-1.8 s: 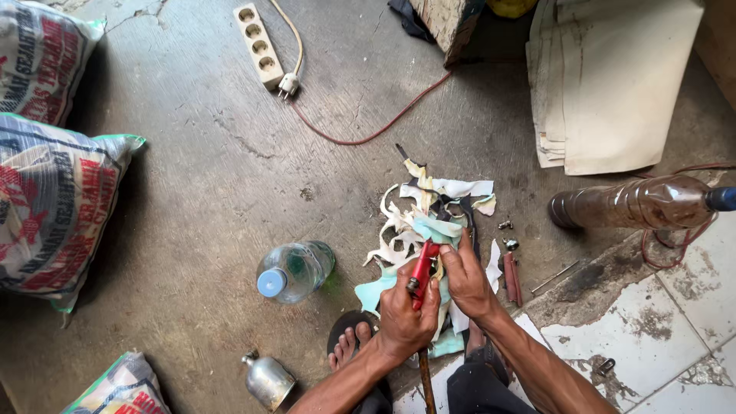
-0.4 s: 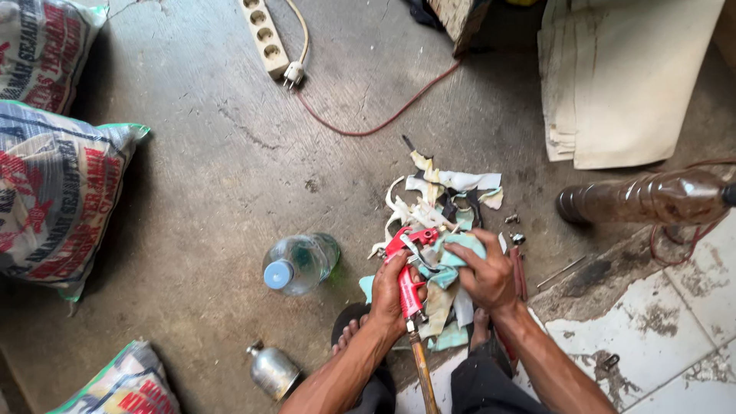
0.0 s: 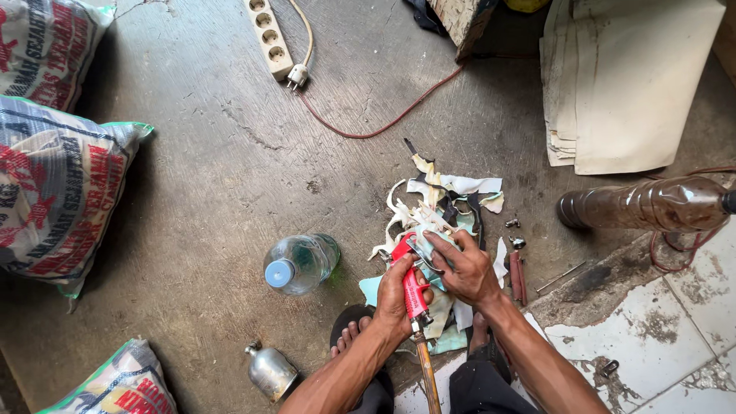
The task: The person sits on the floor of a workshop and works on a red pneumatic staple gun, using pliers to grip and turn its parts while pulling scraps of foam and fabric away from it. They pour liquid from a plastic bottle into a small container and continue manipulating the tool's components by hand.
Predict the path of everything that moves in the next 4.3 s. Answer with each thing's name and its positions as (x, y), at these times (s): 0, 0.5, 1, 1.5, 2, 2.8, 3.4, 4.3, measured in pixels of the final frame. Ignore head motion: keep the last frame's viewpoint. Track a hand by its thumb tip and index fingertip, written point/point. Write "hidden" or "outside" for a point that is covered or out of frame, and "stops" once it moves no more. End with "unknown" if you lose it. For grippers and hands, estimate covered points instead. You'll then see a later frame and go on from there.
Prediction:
red pneumatic gun with yellow hose: (411, 282) (416, 282) (412, 278) (428, 283) (408, 283) (408, 269) (408, 261) (421, 285)
light blue rag: (432, 247) (444, 250) (440, 252) (478, 227) (456, 246) (465, 221) stops
clear Aqua bottle of green liquid with light blue cap: (300, 263) (300, 263) (300, 263) (300, 263) (300, 263) (300, 263) (300, 263) (511, 295)
left hand: (408, 255)/(420, 258) (413, 252)/(425, 257) (409, 251)/(421, 270) (425, 259)/(436, 267) (408, 257)/(419, 259) (394, 240)/(413, 245) (335, 283)/(292, 292) (437, 239)/(429, 223)
right hand: (433, 254)/(425, 228) (460, 250)/(435, 224) (430, 259)/(423, 239) (484, 216)/(467, 234) (447, 251)/(445, 207) (427, 277)/(427, 270) (428, 300)/(429, 275) (500, 323)/(519, 253)

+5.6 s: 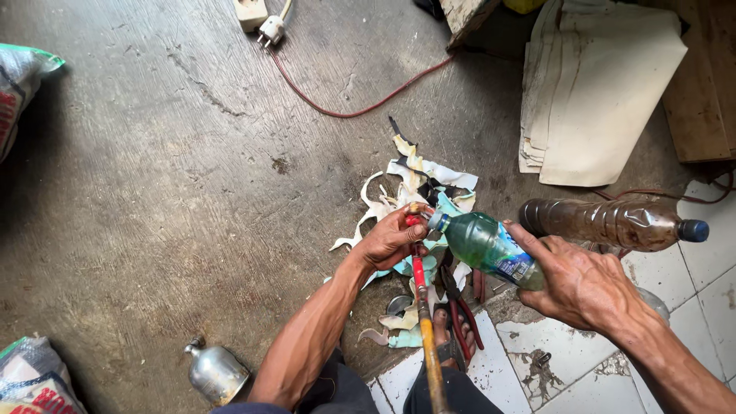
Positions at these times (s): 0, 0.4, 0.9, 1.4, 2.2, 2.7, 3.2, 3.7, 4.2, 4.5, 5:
red pneumatic gun with yellow hose: (417, 265) (404, 267) (395, 267) (375, 270) (377, 267) (367, 270) (352, 283) (349, 290) (356, 301) (351, 287) (356, 301)
light blue rag: (449, 209) (449, 209) (449, 209) (449, 209) (449, 209) (449, 209) (449, 209) (449, 247) (411, 261) (428, 255) (419, 279)
clear Aqua bottle of green liquid with light blue cap: (514, 260) (504, 274) (500, 283) (490, 295) (484, 298) (561, 209) stops
left hand: (426, 225)/(436, 212) (413, 200)/(426, 221) (400, 205)/(418, 214) (394, 217)/(407, 229) (387, 226)/(402, 238) (392, 220)/(403, 237) (384, 232)/(394, 250) (374, 230)/(402, 250) (377, 230)/(391, 257) (373, 224)/(403, 241) (373, 232)/(411, 252)
right hand: (528, 300)/(511, 221) (515, 312)/(495, 236) (510, 324)/(498, 251) (501, 331)/(479, 259) (485, 332)/(480, 263) (524, 215)/(553, 189) (497, 210)/(562, 182) (432, 227)/(439, 209) (398, 267)/(392, 230) (424, 249)/(431, 240) (396, 292)/(399, 272)

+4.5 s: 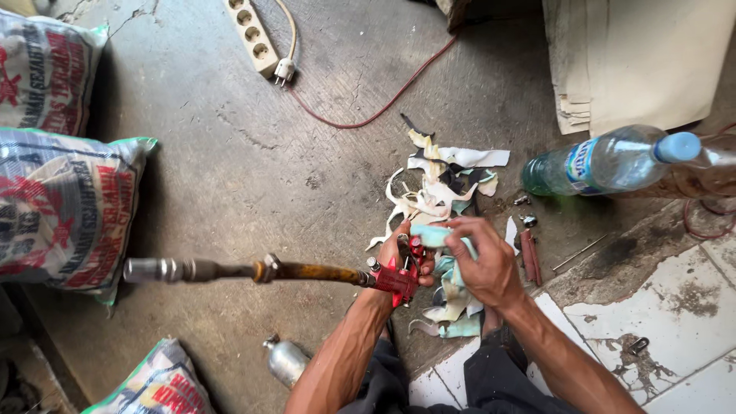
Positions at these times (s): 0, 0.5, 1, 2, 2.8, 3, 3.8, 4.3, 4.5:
red pneumatic gun with yellow hose: (394, 282) (399, 295) (397, 291) (386, 289) (413, 301) (415, 311) (420, 313) (427, 315) (432, 314)
light blue rag: (443, 241) (436, 267) (434, 267) (429, 254) (438, 261) (442, 256) (436, 257) (440, 257) (438, 239)
left hand: (407, 219)/(439, 231) (406, 226)/(449, 241) (412, 226)/(446, 242) (400, 220)/(436, 234) (405, 231)/(429, 267) (407, 240)/(436, 256) (409, 233)/(443, 243) (407, 233)/(450, 232) (411, 231)/(446, 241)
right hand: (448, 236)/(458, 226) (428, 282)/(426, 262) (434, 284)/(425, 266) (436, 265)/(426, 244) (433, 250)/(428, 237) (434, 254)/(429, 237) (435, 253)/(430, 236) (442, 250)/(442, 220) (437, 241)/(435, 224)

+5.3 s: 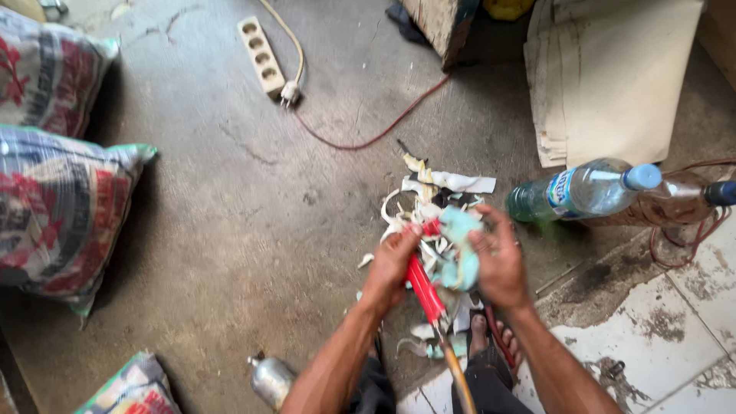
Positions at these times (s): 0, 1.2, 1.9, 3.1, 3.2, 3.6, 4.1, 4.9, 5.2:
red pneumatic gun with yellow hose: (420, 282) (418, 293) (411, 290) (410, 266) (415, 268) (420, 268) (402, 254) (405, 264) (406, 267)
light blue rag: (459, 244) (443, 294) (425, 277) (414, 228) (401, 243) (422, 229) (399, 226) (401, 233) (401, 237)
left hand: (424, 233)/(432, 245) (421, 238)/(407, 249) (408, 235)/(405, 253) (384, 233)/(399, 222) (381, 235)/(401, 219) (384, 229)/(401, 216) (375, 222)/(407, 210) (367, 224)/(400, 208) (370, 227)/(399, 211)
right hand: (473, 235)/(472, 217) (446, 281)/(443, 267) (422, 271)/(434, 272) (436, 252)/(432, 237) (409, 270)/(405, 245) (423, 264)/(413, 246) (404, 259)/(397, 249) (415, 262)/(405, 246) (424, 261)/(404, 245)

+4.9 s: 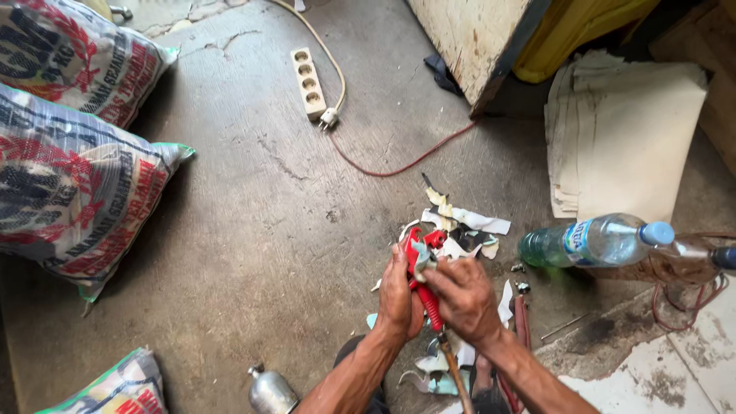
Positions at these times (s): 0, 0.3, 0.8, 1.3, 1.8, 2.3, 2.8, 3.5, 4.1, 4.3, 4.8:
red pneumatic gun with yellow hose: (423, 290) (423, 293) (425, 283) (428, 289) (430, 279) (418, 290) (421, 293) (423, 258) (407, 259) (406, 274) (413, 305)
light blue rag: (423, 259) (422, 262) (425, 245) (435, 247) (437, 237) (411, 274) (417, 291) (415, 269) (425, 282) (450, 309) (452, 276)
left hand: (392, 247)/(423, 236) (393, 250)/(422, 239) (402, 245)/(430, 230) (410, 248)/(436, 232) (405, 247)/(432, 232) (396, 249)/(423, 233) (405, 262)/(420, 244) (401, 250)/(427, 230) (396, 241)/(408, 218) (395, 249)/(407, 224) (415, 266)/(432, 265)
right hand: (433, 289)/(426, 272) (441, 289)/(426, 271) (429, 273)/(426, 263) (437, 266)/(436, 255) (441, 265)/(434, 256) (422, 300)/(412, 284) (433, 309)/(425, 298) (418, 277)/(421, 272) (425, 310)/(431, 307) (456, 284)/(456, 278) (443, 281)/(441, 270)

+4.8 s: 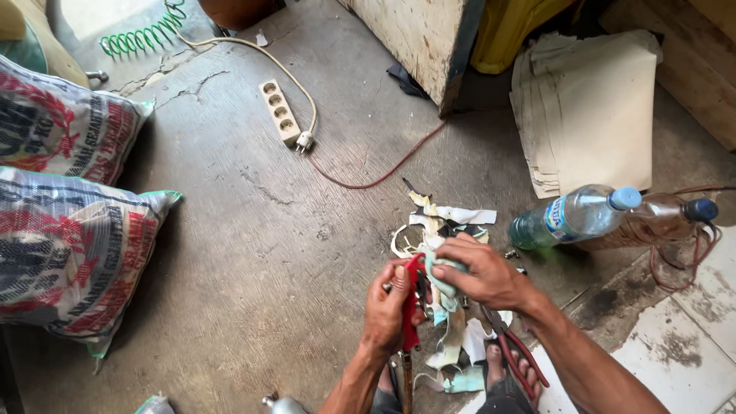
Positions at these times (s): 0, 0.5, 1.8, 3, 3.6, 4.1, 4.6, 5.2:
red pneumatic gun with yellow hose: (409, 308) (414, 314) (405, 300) (411, 280) (413, 298) (420, 285) (424, 287) (417, 307)
light blue rag: (442, 274) (448, 284) (429, 267) (432, 273) (432, 272) (439, 274) (452, 261) (439, 261)
left hand: (404, 269)/(422, 266) (414, 274)/(423, 286) (388, 269)/(413, 272) (396, 265)/(412, 259) (389, 270)/(413, 270) (412, 278)/(416, 280) (411, 282)/(419, 286) (399, 274)/(415, 281)
right hand: (433, 279)/(431, 269) (447, 283)/(443, 274) (431, 268)/(435, 257) (421, 295)/(421, 280) (442, 264)/(439, 242) (437, 263)/(425, 246) (451, 246)/(447, 239) (443, 273)/(442, 260)

